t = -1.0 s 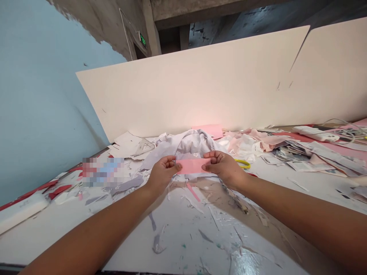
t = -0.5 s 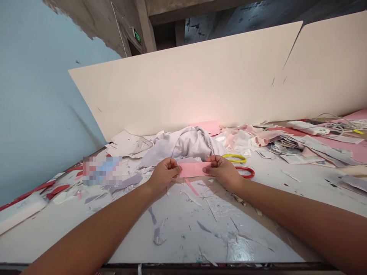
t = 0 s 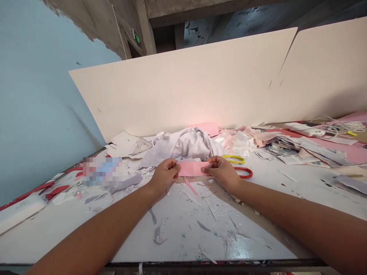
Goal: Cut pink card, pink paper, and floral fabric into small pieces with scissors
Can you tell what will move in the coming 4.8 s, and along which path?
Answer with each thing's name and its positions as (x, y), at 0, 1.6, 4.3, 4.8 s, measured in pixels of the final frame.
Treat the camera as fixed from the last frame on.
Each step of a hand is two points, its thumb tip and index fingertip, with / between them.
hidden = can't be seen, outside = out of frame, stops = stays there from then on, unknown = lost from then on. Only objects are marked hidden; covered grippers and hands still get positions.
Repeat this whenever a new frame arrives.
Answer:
pink card: (193, 169) (204, 195) (219, 208) (219, 208)
red and yellow scissors: (234, 165) (234, 165) hidden (246, 159)
small pale lilac fabric piece: (192, 160) (192, 184) (174, 198) (174, 198)
left hand: (181, 166)/(180, 168) (188, 173)/(187, 172) (193, 165)/(194, 165) (192, 170)/(192, 165)
right hand: (202, 170)/(208, 163) (195, 181)/(203, 179) unknown

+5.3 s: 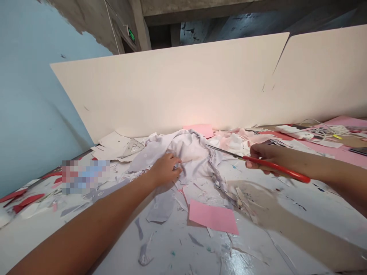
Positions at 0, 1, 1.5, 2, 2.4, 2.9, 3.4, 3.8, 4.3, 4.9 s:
pink card: (213, 217) (213, 217) (213, 217) (215, 219) (214, 218) (210, 164) (207, 164) (210, 164) (214, 164) (207, 166)
red and yellow scissors: (255, 161) (242, 167) (251, 158) (257, 165) (256, 183) (280, 189) (267, 181) (271, 181) (261, 178) (258, 174)
left hand: (181, 169)/(182, 164) (193, 171)/(195, 161) (201, 168)/(198, 159) (212, 215)/(215, 199) (214, 209)/(210, 203) (210, 160)/(211, 160) (205, 162)/(203, 162) (211, 161)/(207, 162) (212, 161)/(208, 164) (203, 164)/(209, 166)
right hand: (243, 163)/(257, 167) (230, 166)/(243, 168) (241, 155)/(254, 161) (245, 165)/(258, 167) (252, 178)/(262, 179) (277, 184)/(283, 182) (266, 179)/(276, 183) (271, 177)/(280, 182) (259, 178)/(268, 180) (257, 176)/(266, 178)

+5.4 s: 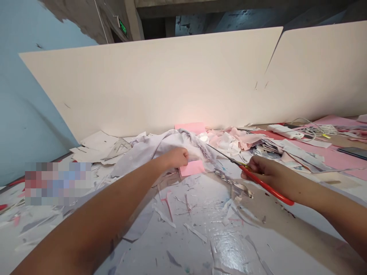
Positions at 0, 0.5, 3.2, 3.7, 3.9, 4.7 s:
pink card: (192, 168) hidden (168, 168) stops
red and yellow scissors: (249, 173) (240, 183) (219, 220) (216, 218) (216, 216) (207, 209)
left hand: (185, 165)/(188, 162) (175, 175)/(177, 176) (184, 182)/(181, 186) (183, 183)/(181, 187) (183, 183)/(180, 187) (183, 182)/(183, 184)
right hand: (244, 172)/(260, 174) (229, 178)/(242, 188) (200, 188)/(212, 225) (203, 199)/(215, 222) (201, 189)/(216, 223) (195, 179)/(203, 207)

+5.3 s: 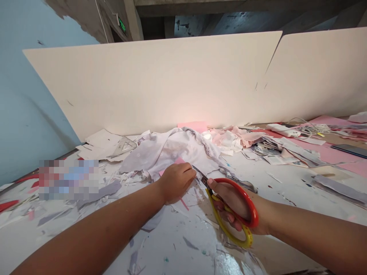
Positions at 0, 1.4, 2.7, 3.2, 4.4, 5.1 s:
pink card: (177, 163) (177, 163) (181, 168) (181, 163) (208, 159) (205, 165)
red and yellow scissors: (221, 199) (219, 194) (252, 204) (264, 189) (278, 170) (276, 176)
left hand: (194, 175)/(192, 178) (194, 178)/(193, 180) (178, 157)/(179, 162) (189, 182)/(184, 186) (207, 156)/(207, 157) (204, 160)/(203, 162)
right hand: (209, 179)/(219, 201) (207, 169)/(213, 193) (237, 171)/(258, 230) (254, 161)/(275, 209) (269, 151)/(283, 185) (265, 158)/(282, 190)

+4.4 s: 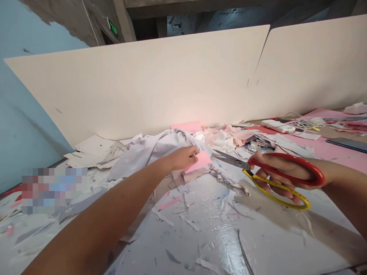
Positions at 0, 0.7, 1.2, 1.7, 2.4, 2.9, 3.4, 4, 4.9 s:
pink card: (197, 162) (195, 168) (197, 168) (173, 175) hidden hidden hidden hidden hidden
red and yellow scissors: (264, 173) (262, 179) (262, 180) (261, 179) (243, 185) (238, 185) (236, 184) (233, 188) hidden
left hand: (195, 159)/(196, 159) (194, 163)/(192, 164) (198, 166)/(191, 168) (178, 164)/(171, 169) (196, 170)/(194, 175) (194, 167)/(194, 171) stops
right hand: (254, 152)/(269, 189) (250, 160)/(268, 194) (252, 163)/(265, 193) (250, 160)/(262, 191) (230, 160)/(252, 201) (227, 160)/(244, 201) (222, 163)/(237, 196) (221, 168)/(238, 196) unknown

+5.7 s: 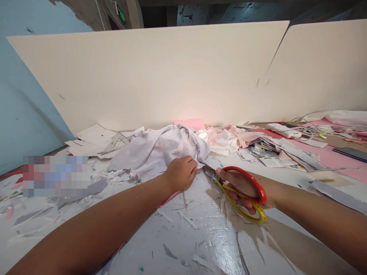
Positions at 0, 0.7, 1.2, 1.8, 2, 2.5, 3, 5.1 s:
left hand: (195, 168)/(194, 171) (195, 167)/(195, 169) (194, 165)/(193, 168) (195, 168)/(194, 170) (195, 167)/(194, 170) (194, 167)/(194, 169) (194, 166)/(194, 167) (202, 174)/(195, 165)

